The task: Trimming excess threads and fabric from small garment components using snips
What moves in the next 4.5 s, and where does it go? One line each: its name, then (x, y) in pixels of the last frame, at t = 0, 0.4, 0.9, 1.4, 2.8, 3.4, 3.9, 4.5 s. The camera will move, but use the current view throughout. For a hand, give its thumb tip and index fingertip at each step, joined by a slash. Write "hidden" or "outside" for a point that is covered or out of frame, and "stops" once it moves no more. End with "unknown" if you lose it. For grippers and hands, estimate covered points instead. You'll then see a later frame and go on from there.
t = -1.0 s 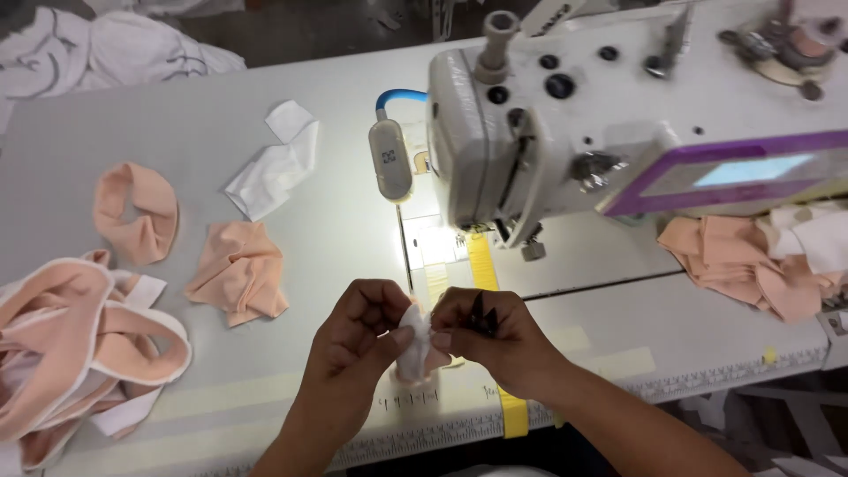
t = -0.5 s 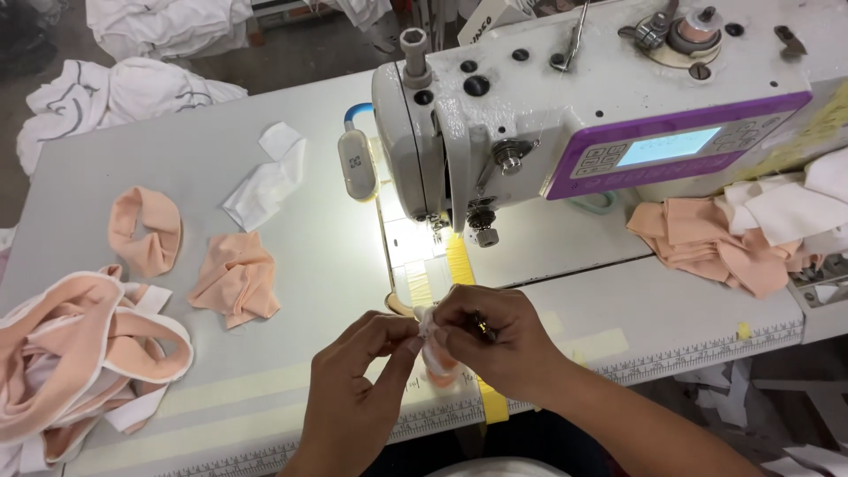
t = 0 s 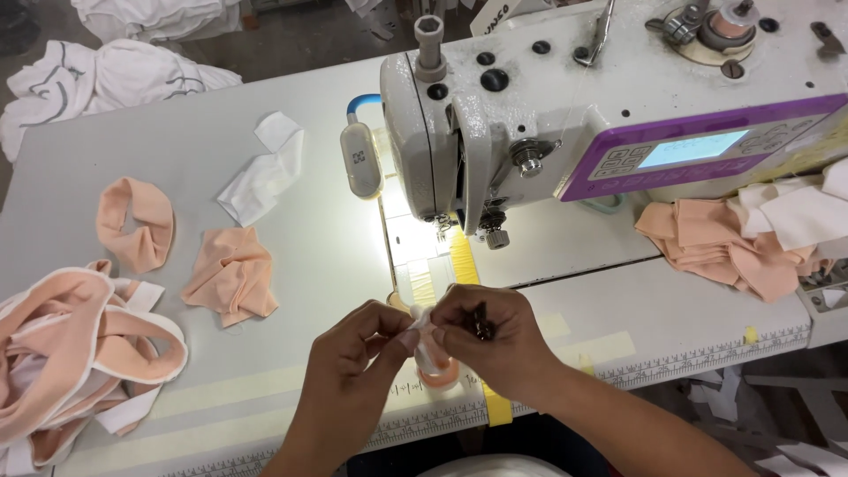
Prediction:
peach fabric loop with white trim: (432, 350) (431, 344) (393, 378) (409, 308) (419, 319) (408, 312) (409, 318) (421, 317)
black thread snips: (480, 322) (486, 322) (491, 326) (487, 314) (467, 289) (443, 340) (442, 343) (477, 322)
left hand: (412, 332)/(415, 348) (406, 328)/(409, 337) (403, 332)/(390, 356) (419, 330)/(420, 320) (410, 306)/(414, 307) (399, 292)/(410, 295) (404, 303)/(411, 309) (416, 316)/(420, 313)
right hand: (439, 329)/(442, 338) (445, 324)/(451, 331) (437, 330)/(430, 303) (437, 324)/(426, 336) (429, 304)/(431, 313) (439, 314)/(424, 350) (435, 315)/(425, 352) (441, 316)/(443, 329)

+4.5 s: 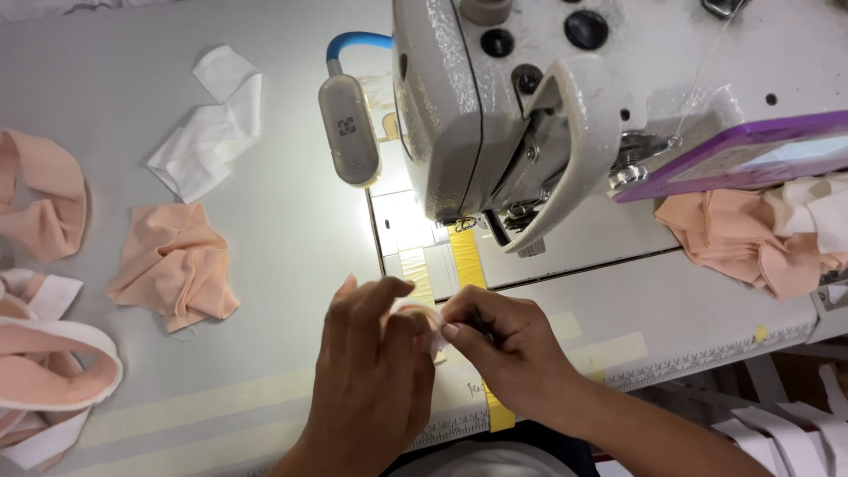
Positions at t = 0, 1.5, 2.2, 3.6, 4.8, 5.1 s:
peach fabric loop with white trim: (424, 329) (431, 348) (433, 353) (455, 383) (428, 357) (420, 392)
black thread snips: (488, 331) (475, 404) (496, 376) (503, 416) (510, 360) (528, 320)
left hand: (421, 334)/(424, 327) (425, 360)/(429, 350) (429, 362)/(440, 358) (441, 375)/(450, 376) (427, 363)/(424, 377) (364, 378)/(351, 420)
right hand: (445, 323)/(447, 338) (457, 367)/(453, 418) (465, 369)/(477, 400) (483, 382)/(476, 436) (447, 377)/(463, 353) (488, 352)/(485, 355)

